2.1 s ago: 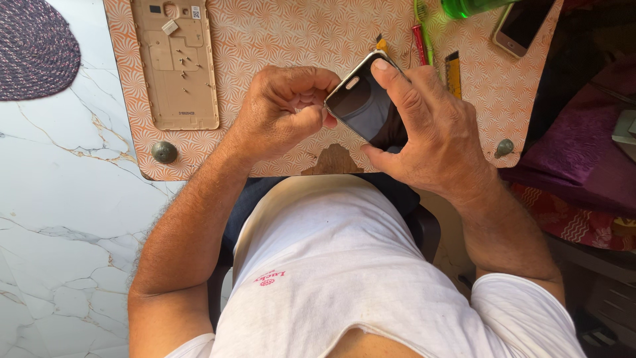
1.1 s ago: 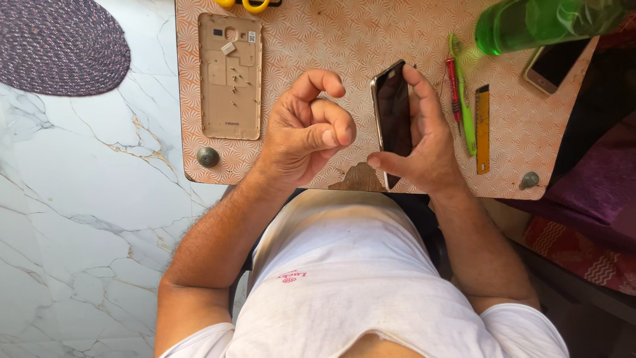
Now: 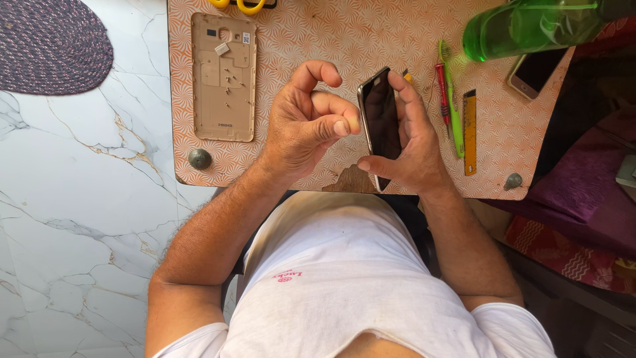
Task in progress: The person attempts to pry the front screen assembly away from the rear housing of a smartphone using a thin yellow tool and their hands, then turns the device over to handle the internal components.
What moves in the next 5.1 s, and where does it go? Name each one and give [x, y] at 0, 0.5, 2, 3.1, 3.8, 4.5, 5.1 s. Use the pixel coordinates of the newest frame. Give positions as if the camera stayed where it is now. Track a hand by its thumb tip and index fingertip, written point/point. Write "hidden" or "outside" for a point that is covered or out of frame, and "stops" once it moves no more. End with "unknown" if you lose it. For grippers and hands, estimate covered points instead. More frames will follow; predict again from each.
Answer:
left hand: [344, 123]/[335, 78] [335, 107]/[335, 76] [336, 93]/[329, 67] [332, 95]/[326, 59] [329, 100]/[330, 60] [334, 102]/[345, 70] [323, 113]/[342, 73]
right hand: [357, 165]/[390, 75] [357, 166]/[388, 76] [339, 155]/[408, 85] [336, 150]/[403, 84] [347, 142]/[413, 86] [392, 111]/[388, 99] [393, 115]/[390, 111]

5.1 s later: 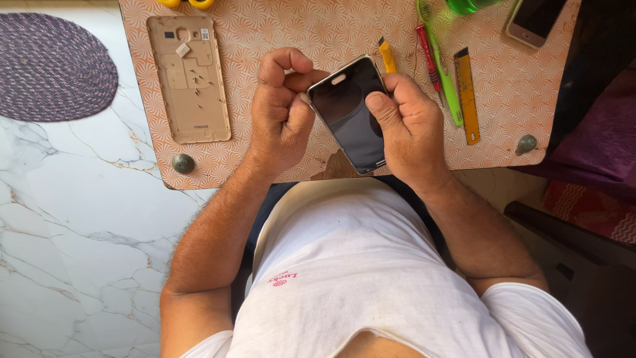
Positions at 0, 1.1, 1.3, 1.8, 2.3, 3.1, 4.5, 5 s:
black-screen smartphone without back cover: [356, 115] [365, 138] [366, 132] [351, 109] [324, 91] stops
left hand: [298, 106]/[306, 61] [335, 142]/[308, 132] [294, 136]/[285, 123] [306, 121]/[291, 116] [320, 119]/[300, 117] [296, 118]/[299, 113] [300, 128]/[296, 122] [296, 133]/[295, 130]
right hand: [369, 97]/[369, 92] [373, 109]/[357, 97] [375, 102]/[357, 93] [356, 90]/[365, 71] [342, 104]/[342, 93] [310, 128]/[303, 116] [311, 126]/[316, 124] [306, 132]/[311, 130]

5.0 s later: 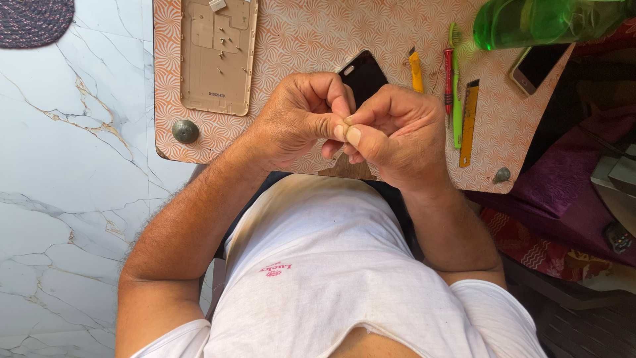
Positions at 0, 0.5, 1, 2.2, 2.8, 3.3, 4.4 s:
black-screen smartphone without back cover: [369, 84] [369, 84] [369, 84] [372, 102] [401, 142] [399, 157] [399, 183]
left hand: [346, 126]/[338, 122] [351, 125]/[337, 119] [348, 116]/[335, 113] [308, 91]/[318, 99] [358, 139]/[352, 134] [353, 155]/[349, 157] [357, 188]/[350, 196]
right hand: [352, 126]/[357, 126] [355, 122]/[358, 124] [351, 123]/[352, 116] [348, 133]/[382, 77] [385, 174]/[393, 102] [376, 195]/[386, 115] [378, 199]/[374, 149]

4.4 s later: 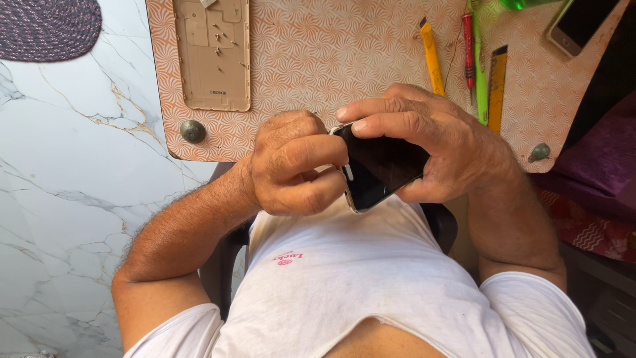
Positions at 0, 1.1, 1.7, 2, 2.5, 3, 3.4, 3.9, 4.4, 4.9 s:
black-screen smartphone without back cover: [388, 162] [399, 179] [393, 177] [390, 176] [390, 176] [393, 175] [398, 172] [397, 170] [399, 162] [404, 169]
left hand: [348, 171]/[335, 178] [364, 189]/[353, 184] [356, 189]/[347, 182] [353, 182]/[344, 179] [348, 193]/[343, 175] [358, 181]/[347, 169] [361, 168]/[345, 167] [343, 171]/[342, 166] [372, 156]/[342, 153] [383, 156]/[348, 160]
right hand: [378, 183]/[357, 127] [402, 199]/[363, 158] [393, 203]/[356, 162] [385, 205]/[351, 161] [389, 206]/[353, 163] [392, 208]/[355, 162] [391, 204]/[356, 155] [390, 204]/[354, 156] [389, 200]/[356, 146] [390, 209]/[359, 148]

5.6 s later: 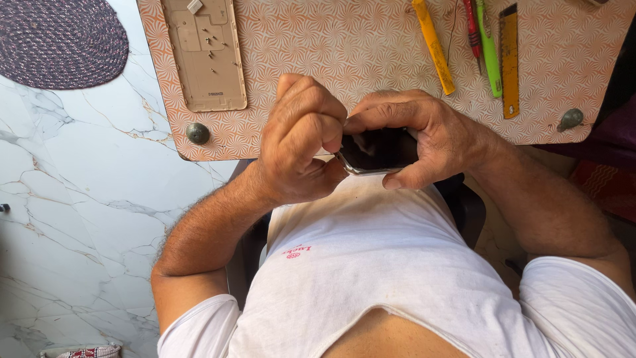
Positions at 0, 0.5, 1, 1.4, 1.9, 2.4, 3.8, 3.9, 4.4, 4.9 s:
black-screen smartphone without back cover: [383, 148] [382, 152] [382, 149] [386, 147] [383, 141] [377, 138] [385, 91] [382, 86] [390, 101] [382, 139]
left hand: [360, 139]/[331, 147] [353, 140]/[330, 151] [369, 143]/[334, 143] [379, 149]/[335, 133] [341, 111]/[340, 94] [351, 125]/[328, 105] [375, 110]/[370, 91] [376, 117]/[371, 105] [358, 149]/[364, 144] [342, 140]/[332, 137]
right hand: [389, 186]/[348, 134] [384, 193]/[341, 140] [388, 189]/[344, 132] [395, 180]/[344, 129] [408, 126]/[339, 149] [389, 155]/[346, 109] [381, 114]/[396, 85] [384, 108]/[401, 83] [369, 142]/[394, 105] [369, 158]/[364, 116]

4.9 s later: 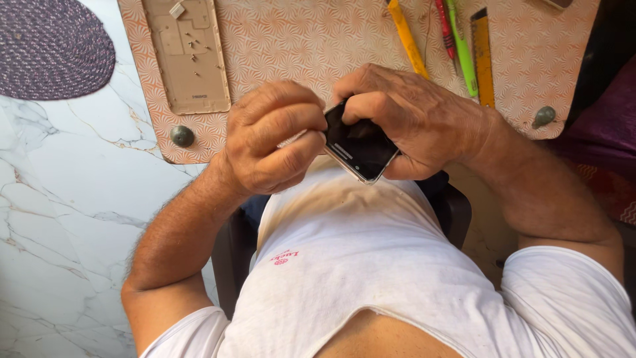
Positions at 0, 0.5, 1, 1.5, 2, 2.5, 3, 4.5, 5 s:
left hand: [327, 140]/[316, 137] [336, 155]/[314, 151] [326, 141]/[316, 148] [324, 142]/[319, 144] [321, 153]/[318, 153] [332, 162]/[323, 166] [346, 157]/[320, 153] [356, 154]/[326, 140] [353, 141]/[329, 132]
right hand: [355, 157]/[347, 115] [354, 177]/[347, 114] [351, 168]/[348, 116] [361, 182]/[341, 124] [355, 176]/[331, 114] [357, 179]/[330, 108] [351, 179]/[324, 105] [359, 171]/[330, 99] [359, 163]/[341, 87]

